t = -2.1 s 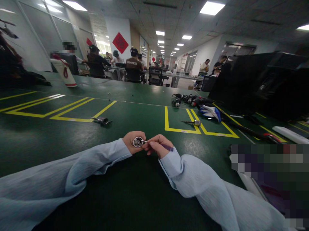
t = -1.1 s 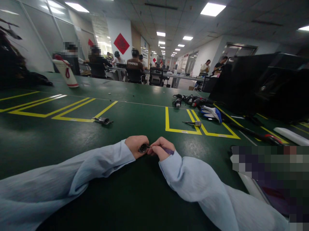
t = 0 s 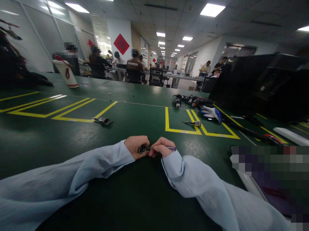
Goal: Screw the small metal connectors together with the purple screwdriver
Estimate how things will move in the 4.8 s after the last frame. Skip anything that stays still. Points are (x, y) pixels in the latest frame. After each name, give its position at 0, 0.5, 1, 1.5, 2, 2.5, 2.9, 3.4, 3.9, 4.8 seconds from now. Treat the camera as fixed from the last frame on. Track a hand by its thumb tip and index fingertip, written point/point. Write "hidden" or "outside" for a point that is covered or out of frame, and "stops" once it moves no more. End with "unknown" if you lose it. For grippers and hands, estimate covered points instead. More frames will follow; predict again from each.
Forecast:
purple screwdriver: (164, 148) (163, 146) (164, 147) (163, 145) (164, 150) (155, 148) (151, 151) (182, 124) (184, 126) (163, 143)
small cylindrical metal connector: (142, 149) (141, 149) (140, 146) (139, 143) (138, 142) (144, 143) (142, 144) (181, 118) (182, 122) (185, 123)
small cylindrical metal connector: (103, 121) (103, 121) (103, 121) (103, 121) (103, 121) (103, 121) (103, 121) (103, 121) (104, 120) (119, 133)
left hand: (149, 151)/(145, 150) (149, 152)/(146, 151) (149, 148)/(145, 148) (149, 147)/(144, 146) (148, 145)/(144, 144) (149, 151)/(149, 138) unknown
right hand: (154, 147)/(155, 149) (155, 147)/(155, 147) (154, 146)/(154, 147) (155, 145)/(155, 145) (154, 145)/(153, 148) (143, 153)/(148, 144) (145, 150)/(146, 147) (182, 122)/(182, 122) (186, 125)/(183, 123) (153, 140)/(156, 142)

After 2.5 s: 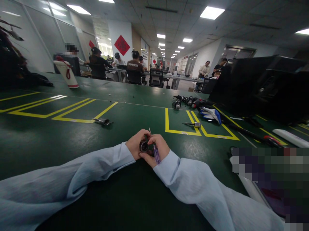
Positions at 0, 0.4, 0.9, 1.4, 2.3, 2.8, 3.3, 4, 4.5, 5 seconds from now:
purple screwdriver: (155, 150) (152, 152) (182, 125) (184, 127) (163, 144) (166, 151) (180, 146) (177, 147) (176, 146) (168, 151)
small cylindrical metal connector: (144, 144) (143, 145) (181, 119) (182, 123) (185, 125) stops
small cylindrical metal connector: (103, 122) (103, 122) (103, 122) (105, 121) (120, 134) (132, 144) (141, 149) (145, 147) (152, 146) (152, 146)
right hand: (143, 154)/(149, 145) (146, 151)/(146, 148) (182, 123)/(182, 123) (185, 126)/(183, 124) (153, 141)/(156, 143) (156, 148)/(156, 150) (169, 141)/(165, 154) (165, 147)/(165, 160) (166, 145)/(166, 156) (158, 153)/(160, 164)

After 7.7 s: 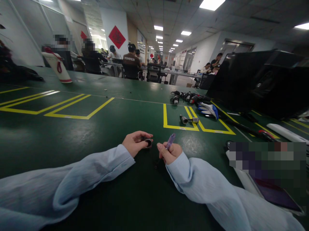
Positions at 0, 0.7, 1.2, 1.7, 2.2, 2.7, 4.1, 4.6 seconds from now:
purple screwdriver: (169, 143) (171, 149) (166, 152) (162, 160) (162, 159) (165, 157) (171, 147) (168, 149)
right hand: (157, 144)/(160, 159) (159, 143)/(154, 147) (154, 147)/(150, 147) (152, 151)/(148, 152) (152, 150)/(148, 151) (154, 150)/(151, 153) (159, 142)/(154, 144) (156, 144)/(151, 144)

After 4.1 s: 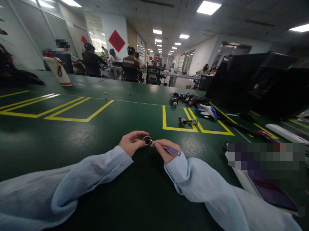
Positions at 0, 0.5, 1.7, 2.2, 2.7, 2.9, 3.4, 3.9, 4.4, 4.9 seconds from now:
purple screwdriver: (168, 149) (165, 151) (163, 155) (163, 156) (160, 159) (160, 160) (160, 160) (159, 159) (158, 161) (165, 149)
right hand: (156, 144)/(151, 146) (153, 146)/(149, 146) (151, 150)/(146, 151) (152, 151)/(147, 150) (150, 151)/(145, 152) (151, 150)/(146, 152) (151, 151)/(146, 152) (151, 151)/(146, 152) (150, 151)/(145, 152) (153, 144)/(149, 145)

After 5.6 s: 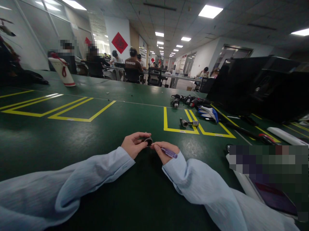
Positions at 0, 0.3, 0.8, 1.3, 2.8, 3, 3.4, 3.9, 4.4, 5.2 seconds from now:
purple screwdriver: (166, 151) (166, 153) (169, 147) (168, 149) (164, 158) (163, 160) (163, 161) (167, 153) (165, 154) (170, 144)
right hand: (155, 146)/(150, 146) (156, 146)/(150, 146) (159, 141)/(154, 140) (157, 145)/(152, 143) (154, 150)/(148, 149) (153, 151)/(148, 150) (155, 151)/(149, 149) (156, 148)/(151, 148) (154, 148)/(149, 150) (159, 141)/(155, 141)

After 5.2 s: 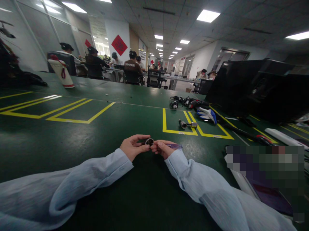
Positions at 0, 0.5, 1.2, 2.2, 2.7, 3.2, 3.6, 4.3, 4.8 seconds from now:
purple screwdriver: (169, 146) (170, 146) (165, 155) (163, 161) (163, 162) (163, 161) (161, 163) (160, 181) (164, 185)
small cylindrical metal connector: (149, 142) (150, 141) (146, 146) (144, 147) (144, 147) (143, 148) (112, 119) (114, 116) (114, 116)
left hand: (151, 148)/(149, 138) (151, 146)/(149, 137) (148, 145)/(149, 140) (147, 146)/(149, 142) (147, 146)/(150, 143) (149, 147)/(150, 144) (117, 119)/(116, 112) (151, 153)/(155, 141) (186, 129)/(189, 119)
right hand: (158, 142)/(154, 143) (159, 142)/(154, 141) (153, 149)/(148, 148) (153, 153)/(147, 153) (152, 154)/(146, 155) (153, 153)/(147, 153) (150, 158)/(145, 159) (147, 174)/(140, 168) (149, 179)/(142, 170)

